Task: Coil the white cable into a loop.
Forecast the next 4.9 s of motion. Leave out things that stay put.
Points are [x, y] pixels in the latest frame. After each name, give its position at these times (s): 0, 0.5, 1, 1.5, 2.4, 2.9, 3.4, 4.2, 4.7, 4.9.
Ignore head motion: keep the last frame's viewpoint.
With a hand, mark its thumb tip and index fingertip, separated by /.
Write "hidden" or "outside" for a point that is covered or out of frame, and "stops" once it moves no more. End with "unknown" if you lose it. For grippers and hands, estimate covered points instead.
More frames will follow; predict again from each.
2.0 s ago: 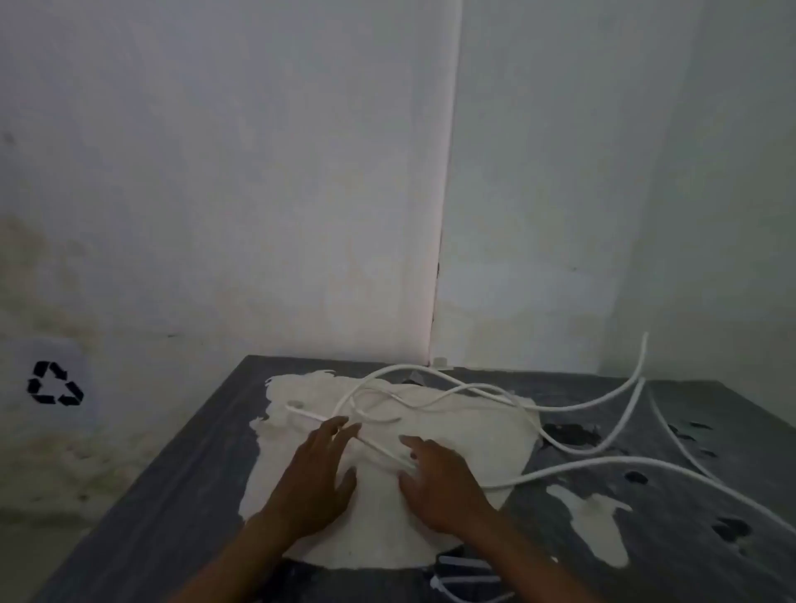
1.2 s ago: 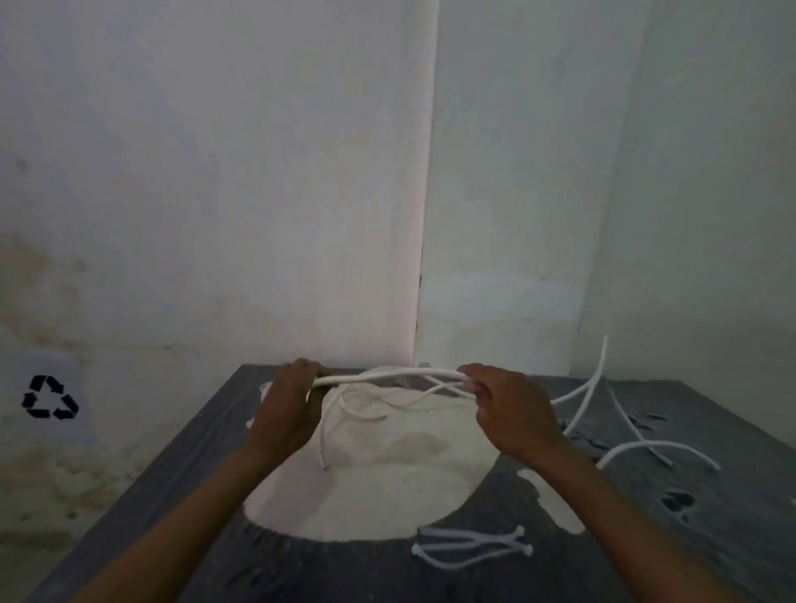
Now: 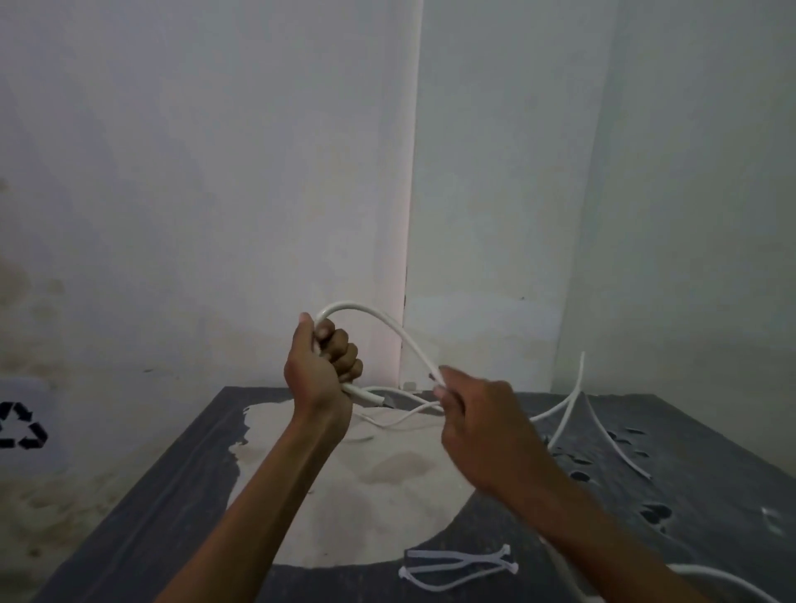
thick white cable: [404, 336] [417, 358] [420, 465] [418, 518] [411, 443] [399, 386] [409, 373] [381, 345] [392, 334] [403, 331]
left hand: [310, 315]/[331, 338] [286, 282]/[302, 302] [364, 385]/[363, 403] [388, 457]/[385, 474] [393, 436]/[392, 475] [366, 387]/[381, 409] [365, 371]/[386, 402] [321, 351]/[325, 388] [323, 345]/[348, 376] [334, 335]/[355, 369]
right hand: [435, 380]/[427, 384] [481, 402]/[473, 369] [452, 464]/[455, 463] [439, 499]/[437, 499] [411, 425]/[429, 438] [403, 371]/[432, 392] [417, 364]/[431, 403] [449, 350]/[436, 334] [443, 364]/[416, 375] [438, 364]/[405, 373]

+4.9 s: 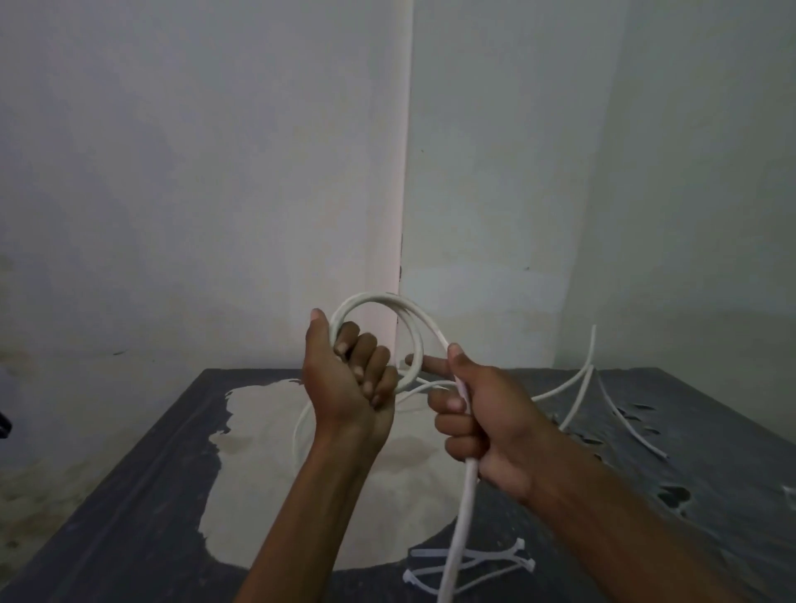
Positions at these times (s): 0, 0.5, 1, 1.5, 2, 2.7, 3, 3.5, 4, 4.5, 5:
thick white cable: [404, 307] [435, 343] [422, 376] [423, 371] [426, 384] [441, 381] [449, 383] [440, 385] [450, 347] [440, 397] [426, 419]
left hand: [323, 313]/[349, 355] [343, 344]/[359, 385] [352, 357]/[366, 390] [365, 360]/[372, 380] [368, 364]/[374, 387] [383, 391]/[394, 414] [394, 394]/[410, 418] [374, 382]/[398, 417] [401, 391]/[401, 416] [392, 415]/[411, 428] [378, 374]/[393, 364]
right hand: [451, 346]/[410, 357] [453, 352]/[408, 354] [429, 374]/[400, 374] [434, 368]/[404, 366] [439, 370]/[413, 371] [449, 380]/[456, 412] [463, 375]/[466, 406] [454, 380]/[458, 412] [482, 362]/[489, 382] [500, 385]/[493, 403] [486, 389]/[475, 414]

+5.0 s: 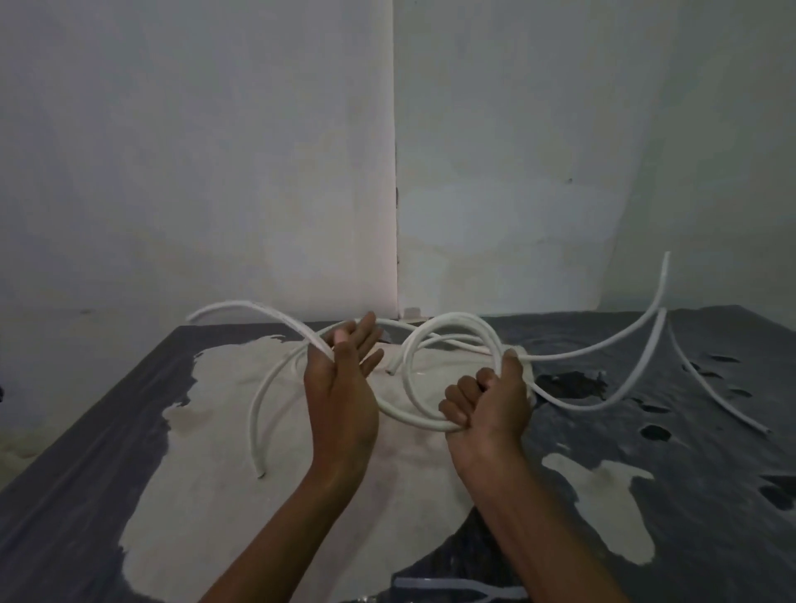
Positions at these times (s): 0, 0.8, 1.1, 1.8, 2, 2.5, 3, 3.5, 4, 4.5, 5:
thick white cable: [417, 392] [397, 385] [376, 391] [377, 399] [367, 401] [372, 411] [397, 407] [395, 408] [414, 529] [410, 440] [410, 423]
left hand: [343, 330]/[366, 316] [358, 367]/[381, 397] [330, 381]/[364, 412] [331, 370]/[370, 427] [317, 365]/[365, 426] [343, 375]/[369, 418] [392, 427]/[400, 387] [393, 425]/[406, 417] [400, 432]/[412, 399] [355, 400]/[360, 388] [339, 389]/[343, 379]
right hand: [507, 345]/[490, 383] [432, 355]/[416, 392] [392, 387]/[386, 371] [395, 394]/[388, 388] [388, 403]/[380, 390] [380, 411]/[369, 403] [404, 401]/[394, 403] [396, 411]/[394, 365] [397, 423]/[422, 380] [406, 402]/[421, 406] [401, 371]/[418, 375]

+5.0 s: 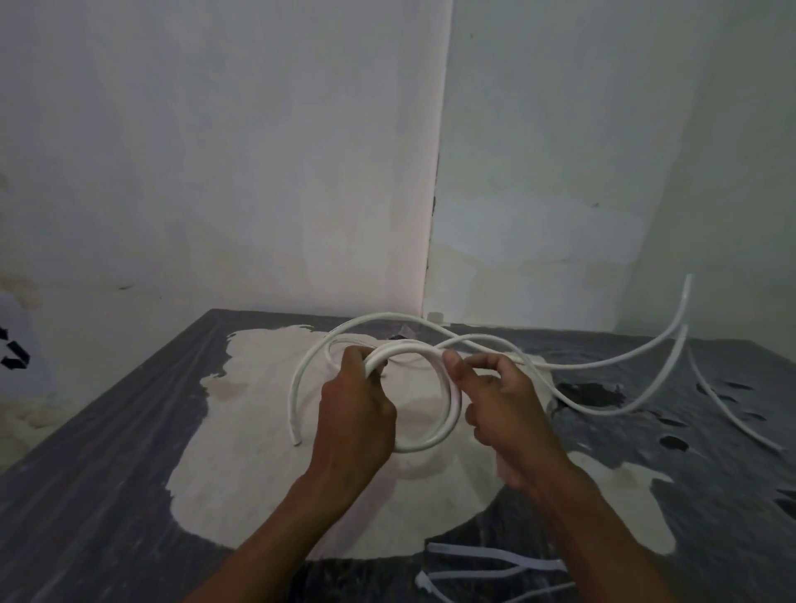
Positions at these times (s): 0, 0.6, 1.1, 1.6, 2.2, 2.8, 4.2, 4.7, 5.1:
thick white cable: [450, 400] [470, 401] [432, 350] [431, 353] [437, 496] [424, 462] [428, 471] [433, 388] [491, 424]
left hand: [385, 363]/[388, 356] [390, 361]/[404, 356] [392, 367]/[412, 371] [392, 343]/[399, 393] [424, 365]/[400, 407] [397, 348]/[409, 389] [385, 351]/[403, 396] [343, 336]/[357, 378] [391, 352]/[404, 399]
right hand: [447, 350]/[457, 359] [459, 357]/[425, 400] [475, 344]/[470, 404] [467, 341]/[472, 403] [438, 368]/[418, 382] [458, 366]/[439, 367] [441, 362]/[422, 362] [450, 352]/[434, 398] [499, 339]/[486, 385]

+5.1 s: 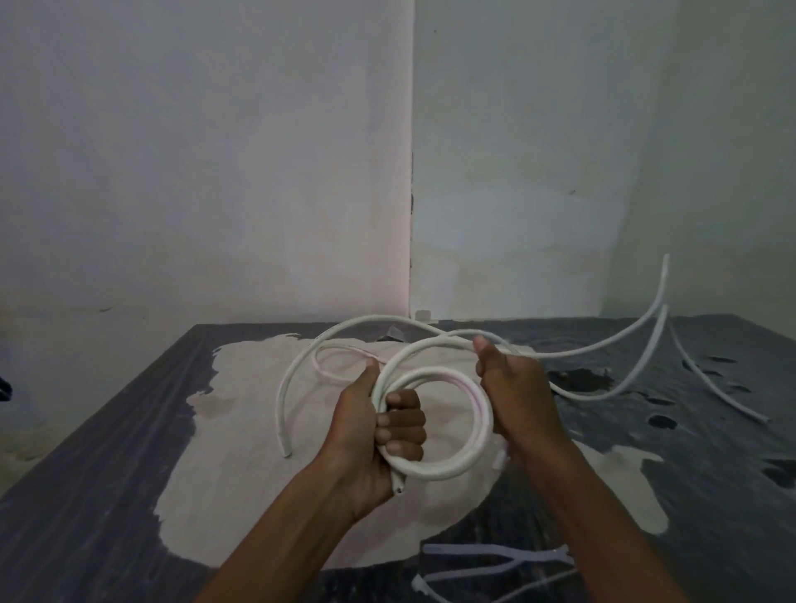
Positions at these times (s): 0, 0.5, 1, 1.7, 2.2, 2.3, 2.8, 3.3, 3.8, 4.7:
thick white cable: [479, 420] [494, 412] [411, 389] [393, 373] [378, 420] [372, 424] [374, 369] [370, 355] [346, 393] [350, 388]
left hand: [374, 354]/[389, 402] [382, 351]/[408, 396] [312, 354]/[340, 385] [300, 353]/[318, 379] [299, 346]/[324, 380] [303, 348]/[323, 383] [316, 345]/[343, 381] [295, 327]/[323, 364] [298, 314]/[336, 372] [381, 349]/[369, 357]
right hand: [483, 334]/[472, 381] [515, 324]/[498, 359] [436, 367]/[421, 351] [418, 389]/[397, 352] [397, 441]/[394, 425] [390, 443]/[388, 423] [351, 430]/[360, 412] [357, 414]/[359, 398] [354, 420]/[345, 410] [351, 416]/[356, 404]

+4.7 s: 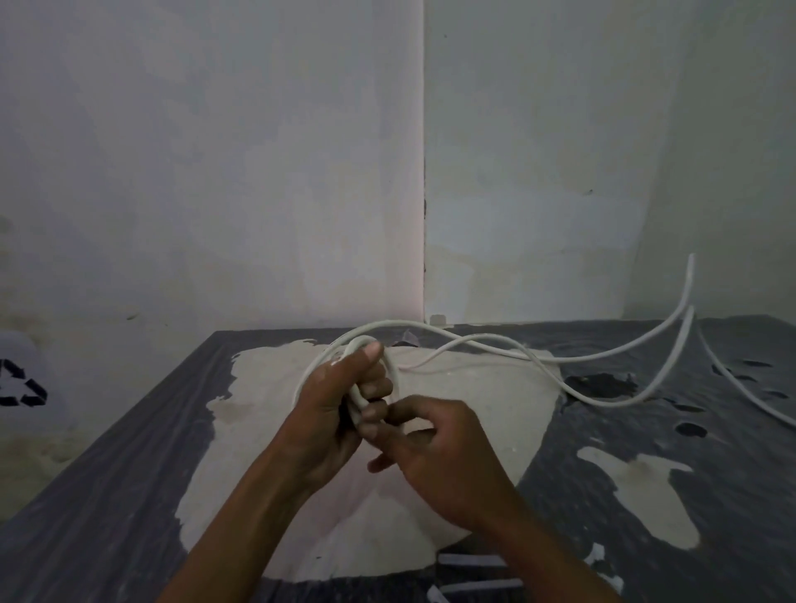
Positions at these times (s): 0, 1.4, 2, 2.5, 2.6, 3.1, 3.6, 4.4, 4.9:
thick white cable: [361, 395] [422, 483] [439, 370] [429, 378] [433, 386] [473, 443] [470, 451] [467, 453] [427, 499]
left hand: [390, 357]/[379, 364] [367, 354]/[411, 400] [420, 389]/[419, 371] [410, 414]/[414, 368] [424, 427]/[423, 376] [408, 433]/[431, 356] [410, 444]/[428, 370] [421, 440]/[414, 368] [417, 446]/[404, 369]
right hand: [362, 424]/[367, 411] [446, 365]/[430, 384] [452, 377]/[441, 368] [439, 376]/[421, 374] [446, 378]/[429, 401] [437, 390]/[431, 414] [448, 395]/[420, 413] [440, 398]/[429, 400] [403, 406]/[402, 380]

